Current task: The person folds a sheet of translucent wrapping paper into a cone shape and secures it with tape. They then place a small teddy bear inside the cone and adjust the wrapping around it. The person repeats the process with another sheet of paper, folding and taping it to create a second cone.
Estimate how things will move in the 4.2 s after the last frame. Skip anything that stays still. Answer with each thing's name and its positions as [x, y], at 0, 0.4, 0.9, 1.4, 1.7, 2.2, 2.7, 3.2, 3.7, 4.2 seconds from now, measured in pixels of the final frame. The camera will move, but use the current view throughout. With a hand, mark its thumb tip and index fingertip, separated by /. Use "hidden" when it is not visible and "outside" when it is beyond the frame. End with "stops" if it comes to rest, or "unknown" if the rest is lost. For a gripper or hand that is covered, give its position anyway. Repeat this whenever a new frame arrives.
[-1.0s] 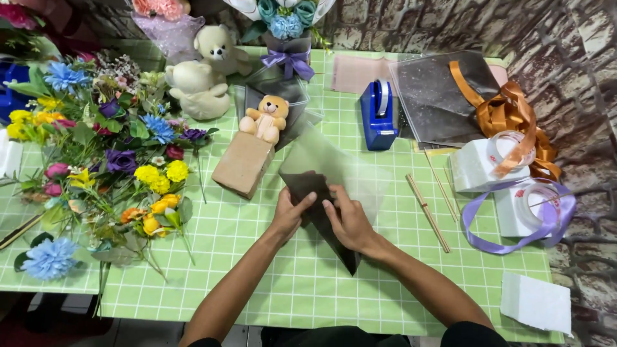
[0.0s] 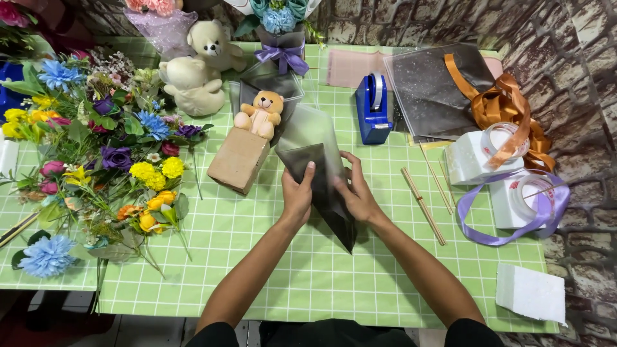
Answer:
translucent black-gradient wrapping paper cone: [320, 173] [321, 163] [321, 144] [323, 151] [325, 153] [324, 151] [303, 155] [326, 150] [336, 150] [331, 146]
left hand: [312, 161]/[308, 157] [322, 162]/[317, 166] [318, 155]/[315, 158] [321, 157]/[315, 161] [305, 150]/[310, 162] [291, 152]/[306, 161] [295, 149]/[295, 150] [306, 157]/[309, 145] [326, 169]/[325, 165] [306, 157]/[311, 153]
right hand: [336, 176]/[340, 150] [329, 171]/[337, 156] [326, 174]/[335, 149] [330, 174]/[346, 144] [331, 175]/[350, 142] [333, 170]/[344, 148] [343, 173]/[335, 168] [340, 160]/[342, 146] [348, 153]/[361, 135] [348, 156]/[363, 137]

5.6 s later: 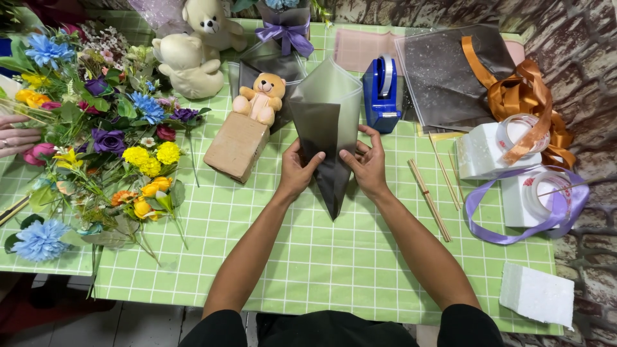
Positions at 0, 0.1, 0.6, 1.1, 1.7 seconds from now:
left hand: [325, 149]/[321, 137] [330, 155]/[325, 140] [313, 142]/[315, 145] [309, 144]/[310, 149] [294, 137]/[287, 137]
right hand: [340, 151]/[358, 125] [343, 150]/[356, 128] [352, 144]/[348, 132] [337, 155]/[352, 129] [334, 159]/[347, 127]

